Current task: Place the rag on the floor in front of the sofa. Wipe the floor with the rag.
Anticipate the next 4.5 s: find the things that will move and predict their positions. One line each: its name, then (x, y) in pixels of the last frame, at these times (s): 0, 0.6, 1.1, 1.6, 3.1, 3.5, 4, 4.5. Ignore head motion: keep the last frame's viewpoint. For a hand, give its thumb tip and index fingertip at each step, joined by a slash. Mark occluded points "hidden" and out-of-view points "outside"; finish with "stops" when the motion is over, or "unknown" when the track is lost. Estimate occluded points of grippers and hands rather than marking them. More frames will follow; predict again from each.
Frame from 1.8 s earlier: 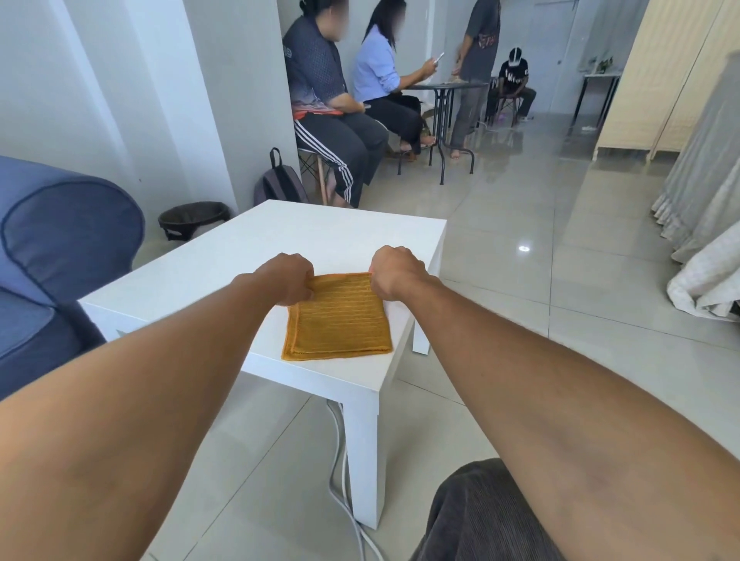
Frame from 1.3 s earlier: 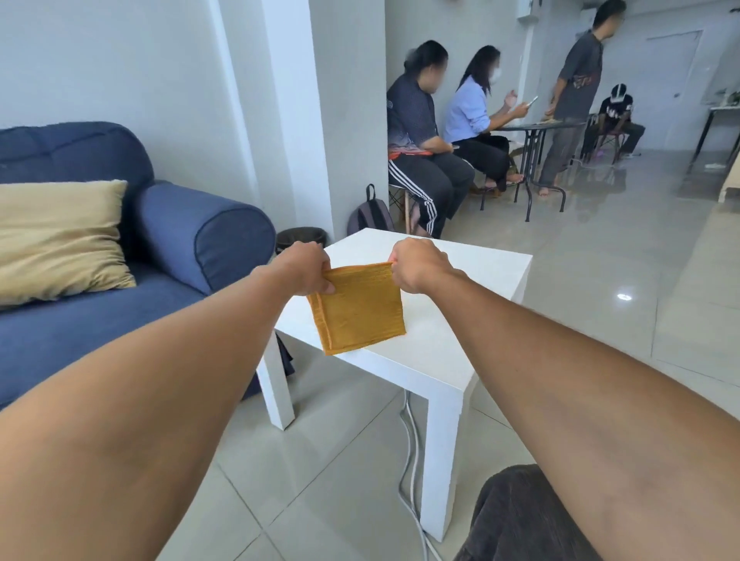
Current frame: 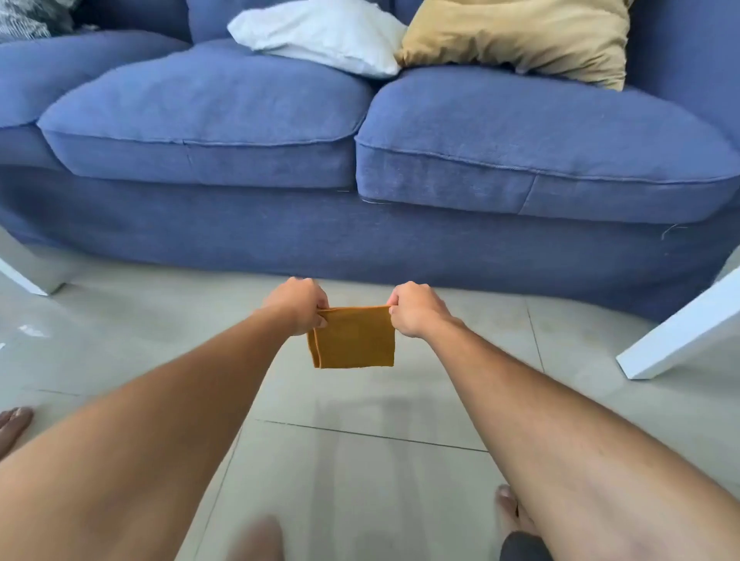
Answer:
folded mustard-yellow rag: (353, 338) (342, 304) (342, 314) (343, 343) (337, 315) (405, 348) (312, 365) (379, 312)
left hand: (321, 320)/(321, 315) (309, 315)/(322, 305) (358, 304)/(353, 287) (372, 338)/(362, 314) (366, 307)/(358, 290) (431, 350)/(424, 327) (344, 358)/(332, 334) (411, 306)/(400, 287)
right hand: (403, 312)/(391, 314) (371, 318)/(367, 310) (393, 367)/(396, 354) (400, 365)/(402, 350) (459, 381)/(466, 362) stops

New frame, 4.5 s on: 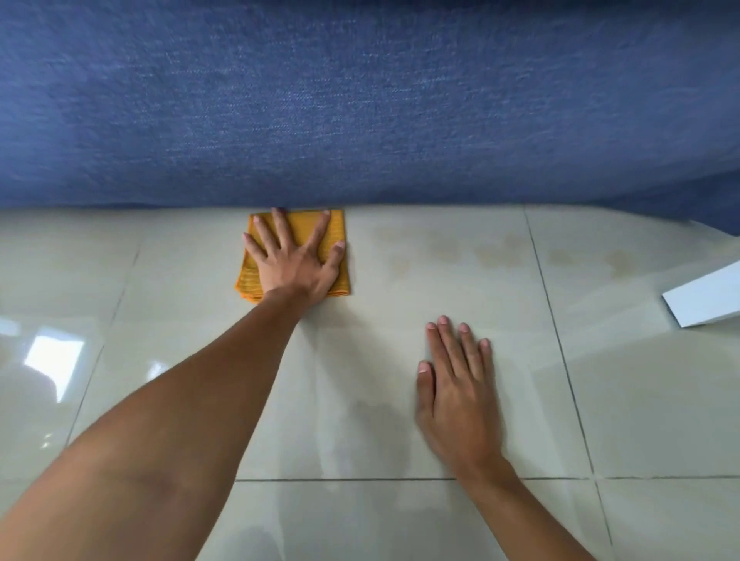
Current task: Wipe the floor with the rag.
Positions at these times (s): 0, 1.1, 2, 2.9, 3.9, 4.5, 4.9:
folded mustard-yellow rag: (296, 254) (189, 394) (390, 248) (304, 410) (325, 258) (524, 268) (481, 389)
left hand: (345, 240)/(327, 210) (243, 380)/(222, 332) (445, 243)/(426, 209) (359, 402)/(339, 348) (371, 250)/(353, 216) (578, 275)/(562, 236) (537, 406)/(524, 352)
right hand: (431, 362)/(439, 327) (412, 372)/(421, 337) (541, 366)/(547, 333) (461, 374)/(462, 337) (467, 336)/(480, 303) (621, 374)/(623, 346) (666, 386)/(665, 361)

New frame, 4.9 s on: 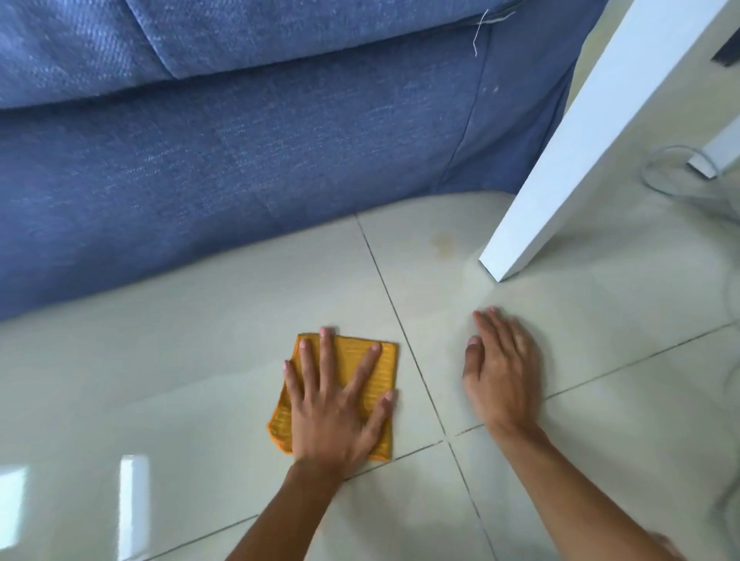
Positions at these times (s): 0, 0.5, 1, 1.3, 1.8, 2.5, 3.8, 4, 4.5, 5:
folded mustard-yellow rag: (338, 396) (313, 280) (426, 241) (439, 276) (446, 385) (378, 248) (228, 327) (215, 390) (184, 334) (33, 474)
left hand: (387, 394)/(371, 349) (350, 261)/(336, 235) (464, 235)/(458, 209) (482, 276)/(474, 243) (504, 397)/(489, 344) (413, 244)/(393, 216) (271, 313)/(252, 280) (264, 373)/(241, 333) (216, 322)/(200, 289) (90, 439)/(64, 404)
right hand: (485, 339)/(487, 316) (484, 351)/(488, 321) (486, 349)/(487, 318) (522, 348)/(524, 321) (547, 360)/(545, 332) (501, 338)/(508, 314) (334, 350)/(343, 319) stops

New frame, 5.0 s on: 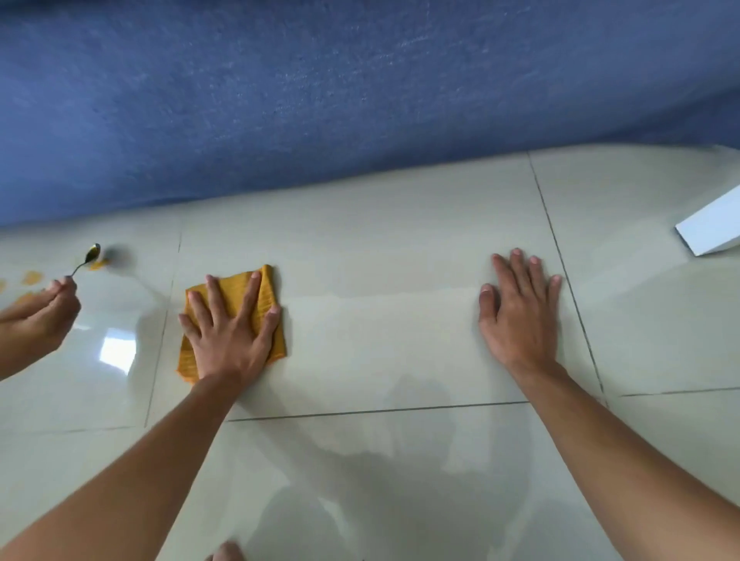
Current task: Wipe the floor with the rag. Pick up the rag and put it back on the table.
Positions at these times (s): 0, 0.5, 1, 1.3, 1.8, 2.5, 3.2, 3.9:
folded mustard-yellow rag: (232, 324) (494, 334) (661, 332) (643, 333) (648, 340) outside hidden hidden
left hand: (274, 309)/(252, 276) (561, 338)/(540, 290) (674, 299)/(650, 249) (635, 281)/(638, 255) (612, 280)/(610, 276) outside unknown
right hand: (492, 287)/(502, 259) (660, 323)/(666, 297) outside (701, 300)/(702, 284) outside/(715, 307) unknown

